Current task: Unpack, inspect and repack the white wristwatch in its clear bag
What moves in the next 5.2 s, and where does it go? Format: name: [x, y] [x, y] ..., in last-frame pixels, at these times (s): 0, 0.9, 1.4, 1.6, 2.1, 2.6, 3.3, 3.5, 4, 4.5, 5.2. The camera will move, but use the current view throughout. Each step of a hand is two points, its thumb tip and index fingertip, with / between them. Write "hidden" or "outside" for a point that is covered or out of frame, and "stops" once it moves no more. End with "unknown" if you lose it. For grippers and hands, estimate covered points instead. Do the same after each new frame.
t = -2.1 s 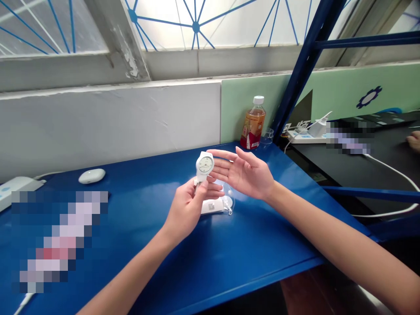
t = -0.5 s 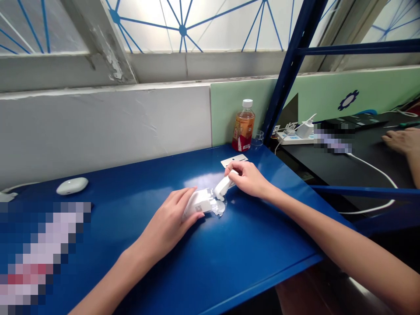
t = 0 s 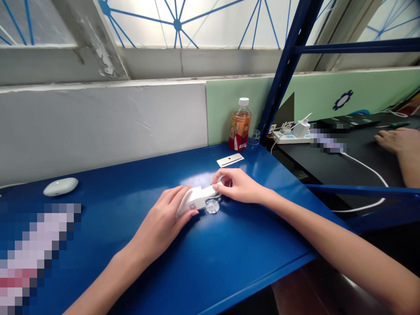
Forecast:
white wristwatch: [213, 190] [214, 193] [204, 198] [204, 197] [204, 197] [201, 199] [199, 202] stops
left hand: [195, 211]/[192, 189] [198, 214]/[194, 190] [197, 214]/[196, 193] [197, 214]/[196, 192] [197, 214]/[196, 193] [199, 214]/[200, 193] [199, 218]/[202, 192] stops
right hand: [216, 188]/[216, 188] [220, 194]/[217, 192] [213, 202]/[208, 196] [209, 202]/[209, 195] [215, 203]/[207, 193] [209, 203]/[200, 186] [223, 187]/[212, 185] [220, 190]/[207, 187] [212, 206]/[203, 200] [216, 203]/[206, 207] [215, 202]/[206, 208]

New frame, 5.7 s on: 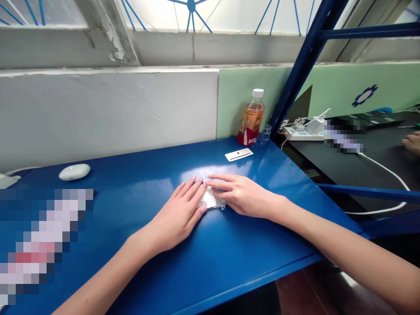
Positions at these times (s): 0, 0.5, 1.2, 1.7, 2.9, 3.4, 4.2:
white wristwatch: [210, 196] [210, 193] [218, 185] [217, 186] [210, 190] [205, 192] [209, 193]
left hand: [207, 207]/[209, 185] [206, 207]/[209, 185] [201, 198]/[216, 181] [201, 190]/[197, 186] [211, 221]/[201, 178] [210, 228]/[202, 181] [216, 222]/[205, 180]
right hand: [223, 197]/[218, 203] [228, 183]/[213, 184] [226, 180]/[222, 176] [220, 177]/[215, 174] [221, 212]/[209, 179] [226, 222]/[209, 179] [222, 220]/[208, 180]

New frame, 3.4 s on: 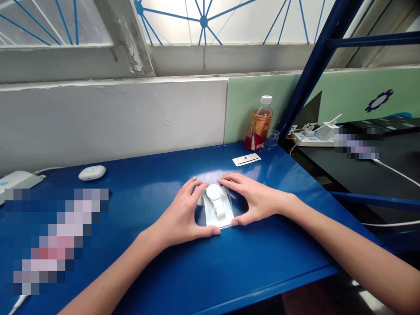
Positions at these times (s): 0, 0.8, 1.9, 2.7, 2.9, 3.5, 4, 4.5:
clear plastic bag with white card and round tag: [217, 207] [220, 208] [217, 208] [213, 199] stops
left hand: [218, 232]/[210, 185] [224, 227]/[213, 184] [212, 224]/[213, 186] [207, 217]/[202, 188] [207, 216]/[203, 187] [213, 213]/[204, 186] [213, 214]/[204, 186] [209, 220]/[201, 188]
right hand: [234, 227]/[217, 183] [230, 225]/[216, 184] [233, 206]/[217, 180] [232, 212]/[222, 185] stops

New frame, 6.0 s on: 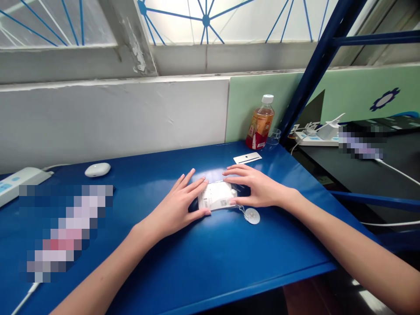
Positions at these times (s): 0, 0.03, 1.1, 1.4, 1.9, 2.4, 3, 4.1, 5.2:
white wristwatch: [219, 191] [219, 191] [220, 192] [218, 193] [218, 192] [217, 193] [220, 192] [228, 187] [242, 173]
left hand: [210, 213]/[211, 181] [210, 213]/[211, 181] [217, 208]/[214, 182] [217, 210]/[213, 186] [218, 211]/[212, 188] [218, 212]/[212, 189] [211, 211]/[205, 190] [211, 205]/[209, 182] [216, 208]/[211, 183]
right hand: [231, 203]/[223, 184] [231, 205]/[223, 185] [229, 206]/[222, 187] [234, 197]/[222, 188] [232, 192]/[230, 189] [233, 196]/[224, 188] [235, 189]/[229, 187] [238, 189]/[234, 186] [239, 175]/[238, 170]

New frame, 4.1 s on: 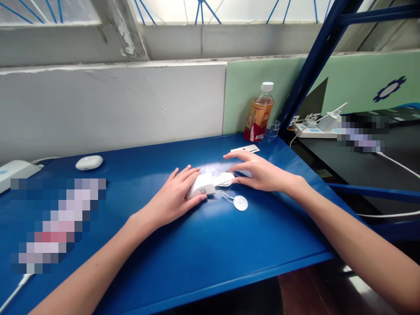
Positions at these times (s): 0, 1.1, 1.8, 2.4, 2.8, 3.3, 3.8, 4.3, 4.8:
white wristwatch: [224, 179] [238, 165] [240, 165] [207, 147] [213, 154] [213, 154] [215, 154] [213, 158] [212, 160]
clear plastic bag with white card and round tag: [204, 186] [207, 189] [211, 191] [183, 190] stops
left hand: [206, 197]/[204, 175] [210, 200]/[206, 176] [211, 196]/[213, 172] [215, 163]/[229, 181] [217, 172]/[232, 189] [218, 173]/[235, 188] [221, 175]/[235, 193] [222, 176]/[236, 195] [221, 183]/[231, 190]
right hand: [234, 181]/[230, 178] [234, 166]/[233, 162] [241, 160]/[231, 154] [209, 129]/[191, 136] [208, 147]/[189, 146] [205, 150]/[193, 142] [207, 145]/[193, 145] [211, 142]/[190, 150] [218, 145]/[190, 150]

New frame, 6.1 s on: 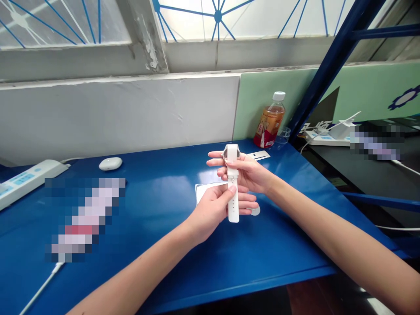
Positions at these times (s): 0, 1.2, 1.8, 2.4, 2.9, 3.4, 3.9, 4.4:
white wristwatch: [232, 163] [241, 157] [234, 173] stops
left hand: [241, 185]/[250, 192] [220, 171]/[234, 173] [250, 192]/[246, 186] [248, 190]/[250, 194] [248, 187]/[251, 199] stops
right hand: [226, 162]/[213, 155] [249, 135]/[244, 144] [228, 164]/[215, 165] [253, 135]/[216, 157] [250, 137]/[215, 161] [255, 134]/[216, 161] [263, 130]/[220, 160] [260, 134]/[217, 162]

